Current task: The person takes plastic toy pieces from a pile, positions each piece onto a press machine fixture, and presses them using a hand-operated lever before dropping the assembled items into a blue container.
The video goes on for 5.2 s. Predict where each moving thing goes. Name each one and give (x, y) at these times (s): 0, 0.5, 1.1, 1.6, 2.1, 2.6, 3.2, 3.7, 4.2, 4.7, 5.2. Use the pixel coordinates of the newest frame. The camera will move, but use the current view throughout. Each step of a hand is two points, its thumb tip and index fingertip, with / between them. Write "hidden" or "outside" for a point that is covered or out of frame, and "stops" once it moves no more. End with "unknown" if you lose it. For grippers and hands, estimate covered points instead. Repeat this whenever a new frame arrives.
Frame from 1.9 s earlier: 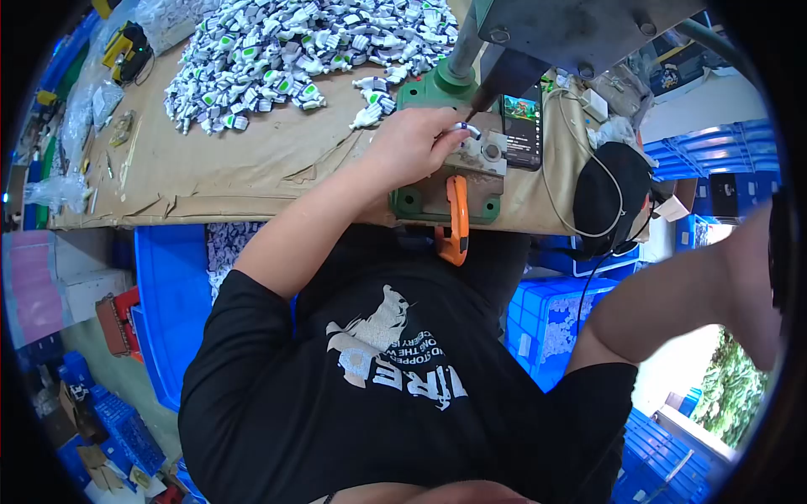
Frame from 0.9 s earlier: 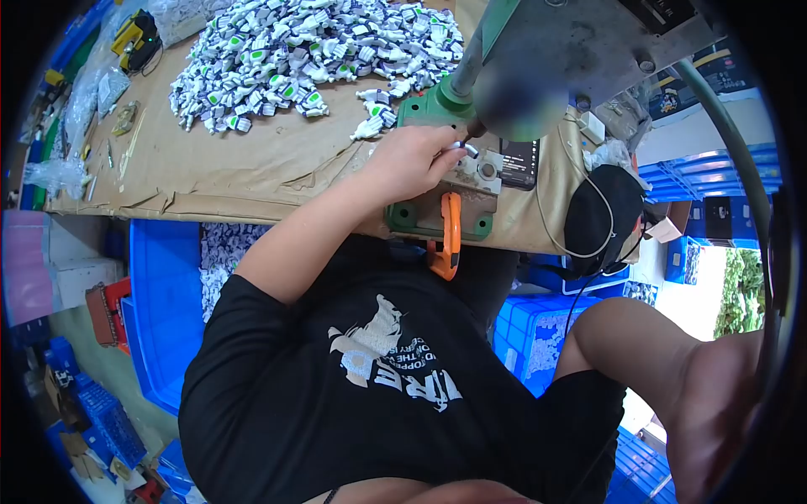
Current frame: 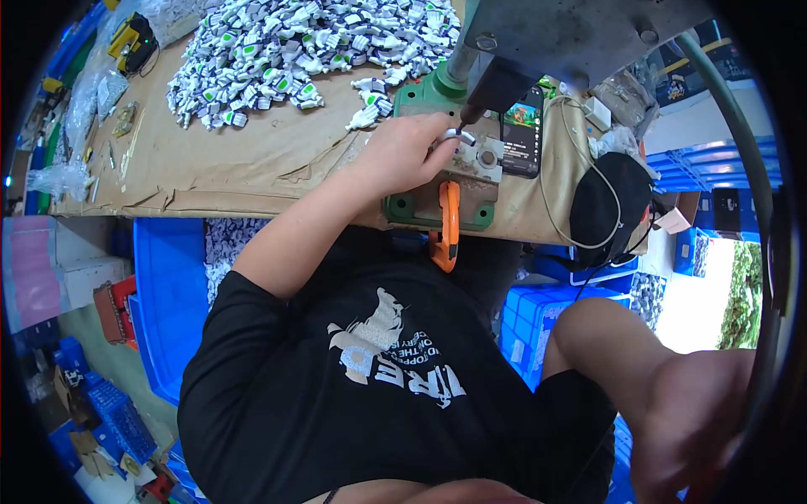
press lever with red grip: (759, 183) hidden hidden hidden hidden hidden (762, 205) hidden hidden hidden hidden
white and purple toy piece: (363, 118) (363, 118) (363, 118) (391, 114) (449, 126) (460, 135) (461, 136) (370, 171) hidden hidden hidden
white and purple toy piece: (380, 105) (380, 105) (380, 105) (380, 105) (380, 105) (380, 105) (380, 105) (380, 105) (379, 106) (391, 105) (439, 120)
left hand: (460, 148)/(442, 139) (449, 148)/(443, 136) (341, 137)/(332, 140) (401, 119)/(386, 107) (457, 131)/(450, 134) (459, 140)/(442, 135) (458, 146)/(444, 143) (367, 174)/(360, 170) (364, 122)/(372, 101) (387, 104)/(391, 102) (449, 121)/(435, 118)

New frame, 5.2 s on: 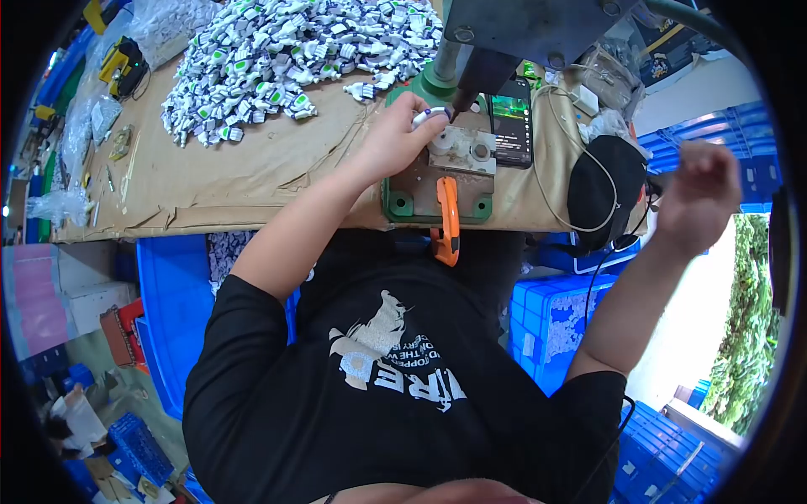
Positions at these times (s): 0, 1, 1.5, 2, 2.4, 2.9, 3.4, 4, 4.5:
press lever with red grip: hidden (744, 114) (735, 100) hidden hidden hidden hidden hidden (748, 159)
white and purple toy piece: (430, 117) (452, 131) (451, 129) (447, 132) hidden hidden hidden hidden hidden
white toy piece with green spot: (299, 107) (299, 107) (299, 107) (299, 107) (299, 107) (346, 135) (427, 119) (451, 129) (453, 130)
left hand: (440, 119)/(426, 117) (447, 136)/(436, 132) (447, 137)/(435, 135) (444, 142)/(439, 130) (289, 191)/(289, 197) (358, 136)/(343, 134) (436, 119)/(425, 119) (453, 135)/(436, 135) (450, 139)/(439, 134)

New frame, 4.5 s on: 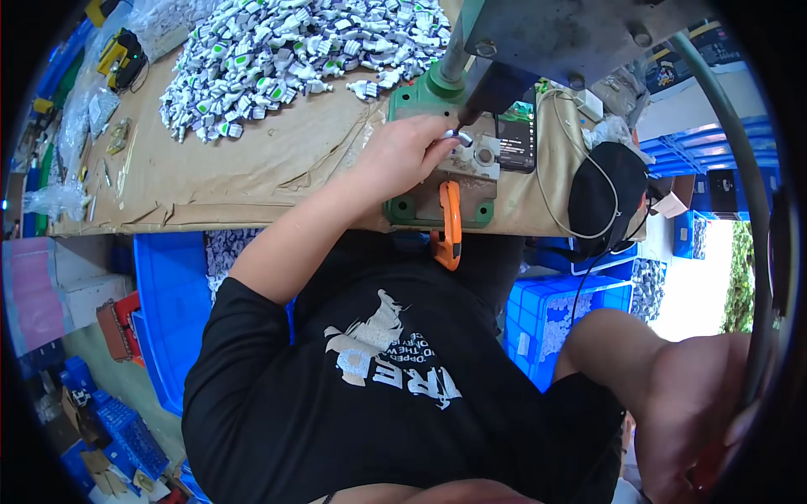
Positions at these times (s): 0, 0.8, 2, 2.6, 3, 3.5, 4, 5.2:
press lever with red grip: (754, 189) hidden hidden hidden (757, 141) (754, 191) hidden hidden
white and purple toy piece: (363, 89) (363, 89) (453, 134) (453, 129) (454, 135) (458, 137) (338, 192) hidden
left hand: (455, 144)/(444, 138) (338, 148)/(334, 141) (454, 137)/(442, 139) (455, 136)/(445, 135) (456, 141)/(438, 139) (455, 143)/(444, 138) (337, 187)/(334, 179) (346, 139)/(336, 134)

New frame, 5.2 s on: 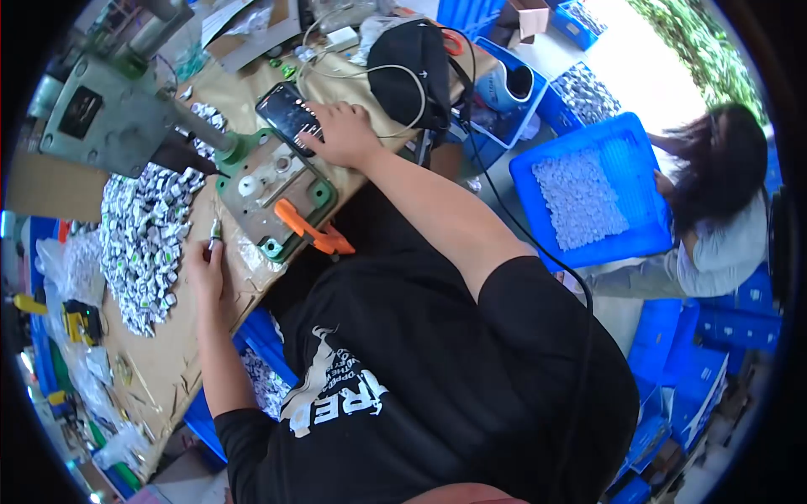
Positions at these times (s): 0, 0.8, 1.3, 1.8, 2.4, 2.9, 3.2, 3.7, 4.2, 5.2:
press lever with red grip: hidden hidden hidden hidden hidden outside (111, 51) outside outside outside
white and purple toy piece: (216, 232) (213, 235) (198, 241) (209, 250) (238, 180) (241, 177) (242, 178) (240, 189) hidden hidden
left hand: (219, 243)/(214, 246) (215, 245)/(209, 227) (209, 252)/(201, 237) (212, 250)/(209, 247) (239, 180)/(247, 184) (240, 183)/(237, 189) (241, 184)/(238, 189) (239, 200)/(233, 197) (188, 261)/(184, 258) (226, 188)/(232, 187)
right hand: (304, 138)/(315, 104) (304, 134)/(311, 104) (307, 132)/(310, 104) (303, 144)/(297, 111) outside unknown

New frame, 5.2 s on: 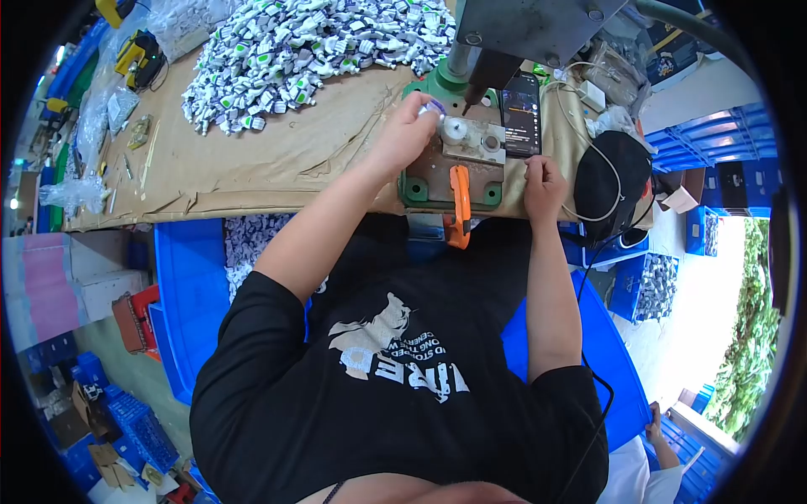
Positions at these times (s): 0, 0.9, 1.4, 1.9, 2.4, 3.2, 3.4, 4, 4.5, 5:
press lever with red grip: hidden hidden (725, 108) (708, 95) (694, 23) stops
white and purple toy piece: (431, 110) (465, 121) (465, 122) (464, 122) (290, 232) hidden hidden hidden hidden hidden
bunch of white and purple toy pieces: hidden hidden hidden hidden (280, 90) (313, 102) (353, 101) (363, 114) stops
left hand: (440, 111)/(442, 115) (465, 126)/(452, 126) (464, 127)/(449, 127) (468, 132)/(453, 126) (295, 171)/(296, 174) (290, 83)/(272, 80) (344, 79)/(327, 69) (327, 113)/(320, 106) (311, 144)/(306, 129) (313, 146)/(310, 134)

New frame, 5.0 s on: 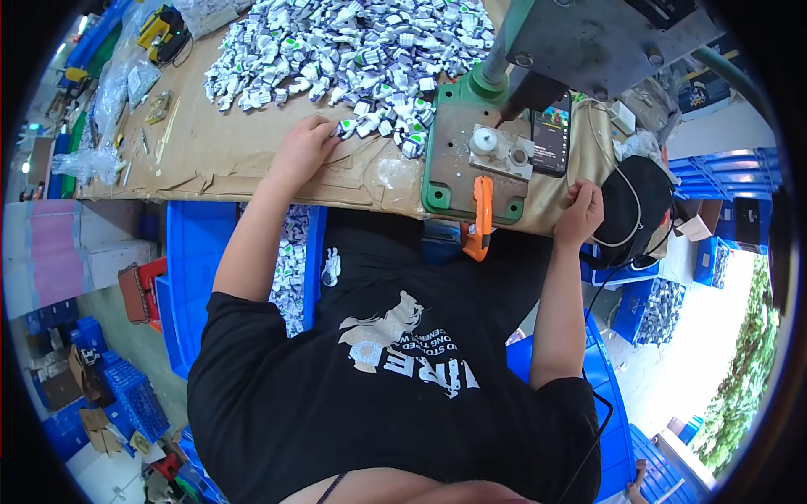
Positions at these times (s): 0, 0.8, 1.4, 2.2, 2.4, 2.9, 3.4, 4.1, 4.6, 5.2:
press lever with red grip: hidden hidden hidden (757, 204) (761, 234) hidden hidden hidden hidden hidden
white and purple toy piece: (345, 129) (428, 102) (490, 126) (495, 135) (495, 135) (308, 231) hidden hidden hidden hidden
white and purple toy piece: hidden (366, 130) (366, 130) (366, 130) (366, 130) (366, 130) (366, 127) (336, 124) (344, 130) (355, 130)
left hand: (337, 139)/(335, 126) (420, 89)/(430, 94) (492, 133)/(484, 132) (491, 141)/(481, 134) (490, 140)/(483, 132) (336, 180)/(325, 194) (363, 129)/(352, 124) (334, 123)/(336, 117) (341, 126)/(342, 120) (347, 128)/(345, 119)
right hand: (586, 184)/(575, 181) (586, 181)/(574, 181) (760, 226)/(748, 194) unknown

